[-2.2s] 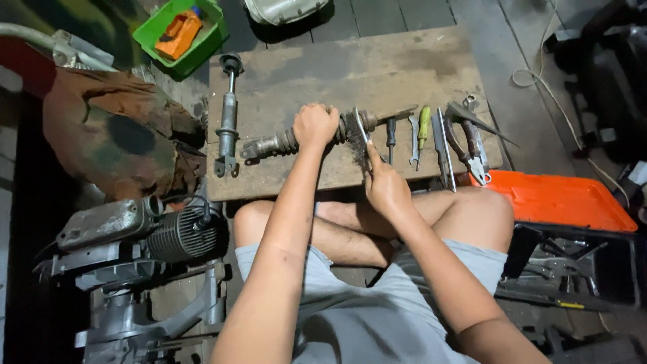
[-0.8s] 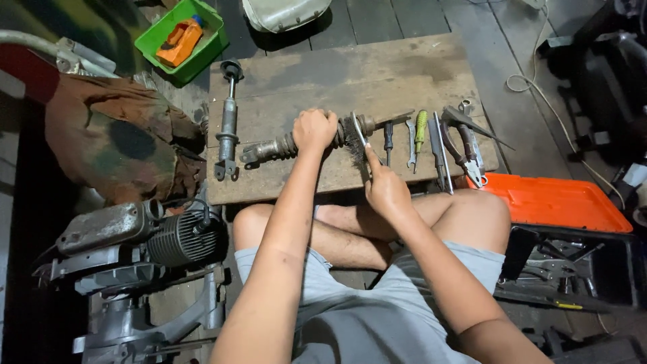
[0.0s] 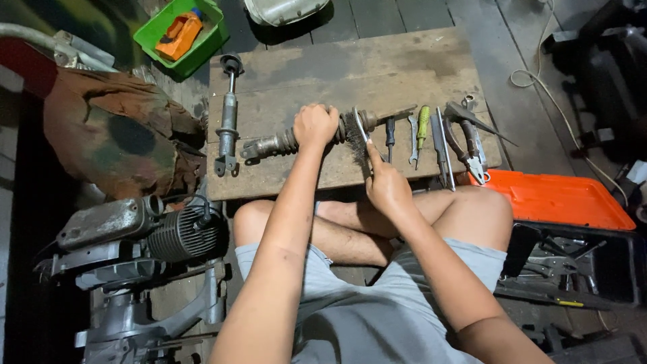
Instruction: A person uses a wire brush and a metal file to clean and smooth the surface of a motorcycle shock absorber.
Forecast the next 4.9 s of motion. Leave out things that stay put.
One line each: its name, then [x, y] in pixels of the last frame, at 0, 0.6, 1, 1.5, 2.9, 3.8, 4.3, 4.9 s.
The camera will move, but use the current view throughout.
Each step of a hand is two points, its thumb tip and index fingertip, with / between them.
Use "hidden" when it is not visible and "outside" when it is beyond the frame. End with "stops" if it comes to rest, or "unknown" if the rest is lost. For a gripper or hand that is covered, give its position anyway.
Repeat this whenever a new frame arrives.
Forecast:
wire brush: [363, 143] [362, 142] [362, 142] [361, 137] [353, 120] [358, 134] stops
right hand: [374, 177]/[372, 145] [373, 177]/[372, 145] [374, 176]/[372, 143] [376, 170]/[371, 141] [361, 149]/[363, 119] [356, 175]/[365, 137] [355, 177]/[366, 140] [357, 180]/[366, 144]

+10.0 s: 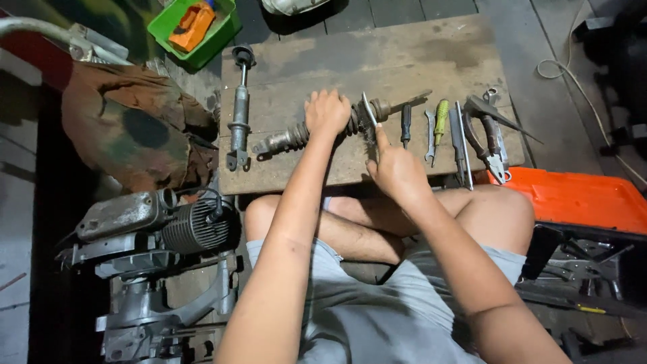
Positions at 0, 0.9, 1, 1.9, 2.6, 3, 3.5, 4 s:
wire brush: [371, 125] [365, 115] [365, 115] [366, 117] [371, 134] [373, 140] [372, 131] [372, 135]
left hand: [342, 96]/[336, 99] [344, 107]/[338, 117] [343, 107]/[338, 118] [345, 113]/[339, 117] [344, 102]/[340, 114] [340, 102]/[337, 99] [339, 105]/[336, 105] [341, 103]/[335, 106]
right hand: [374, 165]/[382, 130] [368, 137]/[374, 115] [369, 134]/[375, 115] [370, 136]/[379, 118] [388, 172]/[380, 134] [387, 181]/[382, 142] [391, 167]/[383, 130] [387, 174]/[380, 136]

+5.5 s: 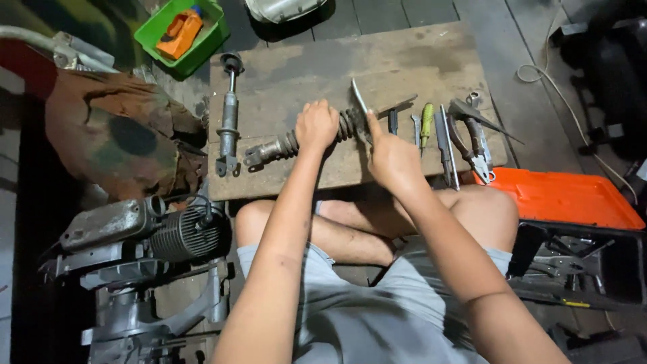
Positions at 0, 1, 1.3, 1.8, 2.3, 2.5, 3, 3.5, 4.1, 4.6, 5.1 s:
dirty shock absorber with coil spring: [327, 130] [325, 128] [325, 127] [325, 133] [327, 130] [325, 130] [326, 130] [328, 135] [330, 143] stops
wire brush: [364, 111] [352, 111] [358, 126] [354, 117] [358, 123] [358, 125] [362, 139] [352, 113] [351, 118] [356, 118] [359, 127]
left hand: [330, 109]/[326, 115] [328, 107]/[324, 114] [328, 107]/[326, 110] [331, 112]/[326, 119] [331, 109]/[327, 114] [329, 107]/[325, 109] [331, 108]/[327, 107] [331, 116]/[329, 120] [340, 133]/[333, 131] [330, 121]/[325, 125] [334, 122]/[329, 131]
right hand: [378, 151]/[373, 116] [366, 139]/[363, 112] [371, 164]/[367, 129] [367, 147]/[365, 115] [369, 161]/[369, 126] [369, 163]/[368, 127] [372, 176]/[373, 140] [362, 138]/[363, 112] [367, 147]/[363, 119] [375, 152]/[366, 119] [374, 164]/[369, 130]

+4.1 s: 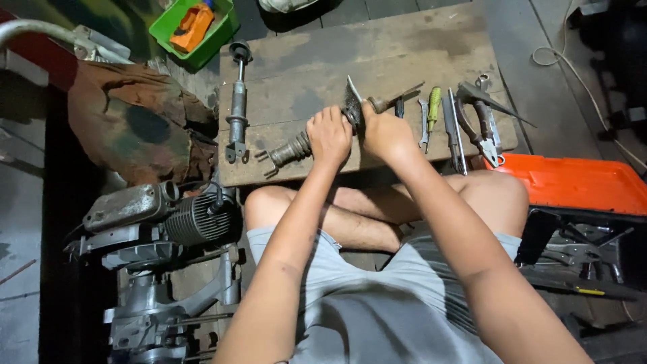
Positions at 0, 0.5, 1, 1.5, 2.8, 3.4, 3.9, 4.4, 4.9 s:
wire brush: [358, 103] [362, 103] [365, 113] [368, 117] [362, 108] [363, 106] [365, 105] [367, 122] [369, 124]
left hand: [346, 119]/[340, 117] [337, 107]/[332, 112] [341, 109]/[337, 118] [345, 115]/[339, 120] [342, 113]/[335, 120] [341, 110]/[336, 119] stops
right hand: [374, 133]/[370, 104] [381, 138]/[373, 104] [380, 149]/[375, 115] [385, 156]/[381, 120] [381, 141]/[374, 111] [378, 143]/[373, 107] [376, 145]/[375, 109] [378, 162]/[378, 126] [382, 164]/[380, 128]

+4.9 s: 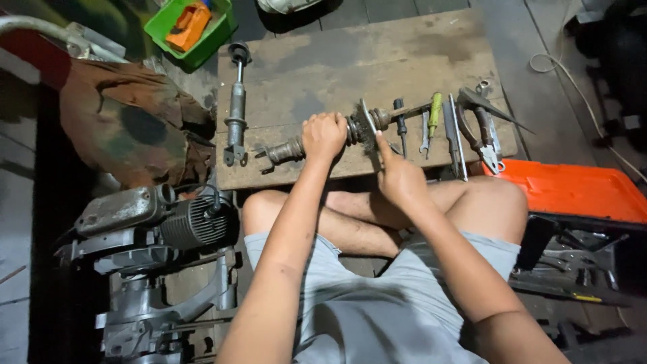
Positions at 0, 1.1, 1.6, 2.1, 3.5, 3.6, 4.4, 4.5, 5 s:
wire brush: [371, 130] [369, 111] [369, 131] [363, 103] [369, 132] [370, 130] [368, 125] stops
left hand: [339, 115]/[335, 125] [339, 114]/[336, 124] [338, 111]/[334, 122] [338, 112]/[334, 122] [338, 110]/[335, 118] [339, 109]/[335, 116] stops
right hand: [384, 171]/[383, 134] [379, 143]/[378, 113] [382, 162]/[378, 132] [374, 134]/[373, 106] [378, 162]/[377, 134] [378, 160]/[379, 132] [382, 158]/[376, 128] stops

